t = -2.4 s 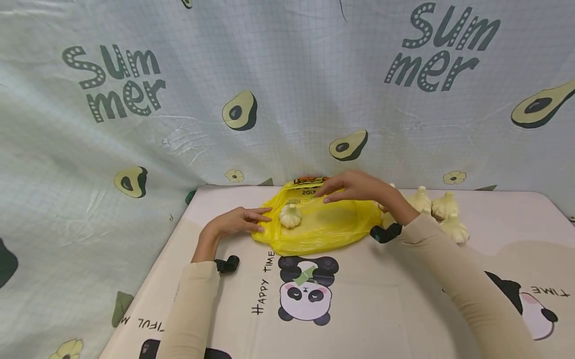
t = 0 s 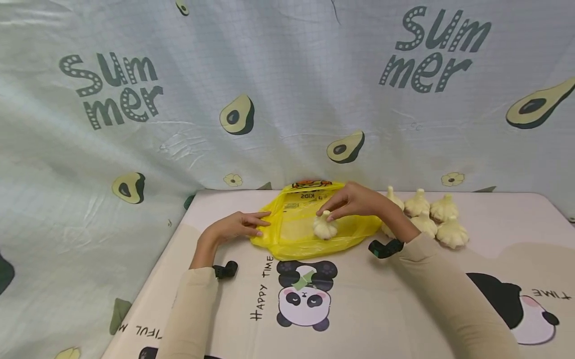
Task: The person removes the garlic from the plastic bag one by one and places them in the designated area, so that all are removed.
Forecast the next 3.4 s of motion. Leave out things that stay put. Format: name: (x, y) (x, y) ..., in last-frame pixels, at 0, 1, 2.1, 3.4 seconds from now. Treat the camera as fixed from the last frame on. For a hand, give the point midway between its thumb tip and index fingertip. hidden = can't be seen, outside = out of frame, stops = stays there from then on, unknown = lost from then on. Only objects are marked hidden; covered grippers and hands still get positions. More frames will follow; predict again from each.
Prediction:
white garlic bulb: (325, 227) (360, 229) (384, 235) (396, 248)
right hand: (320, 219) (355, 221) (380, 227) (393, 239)

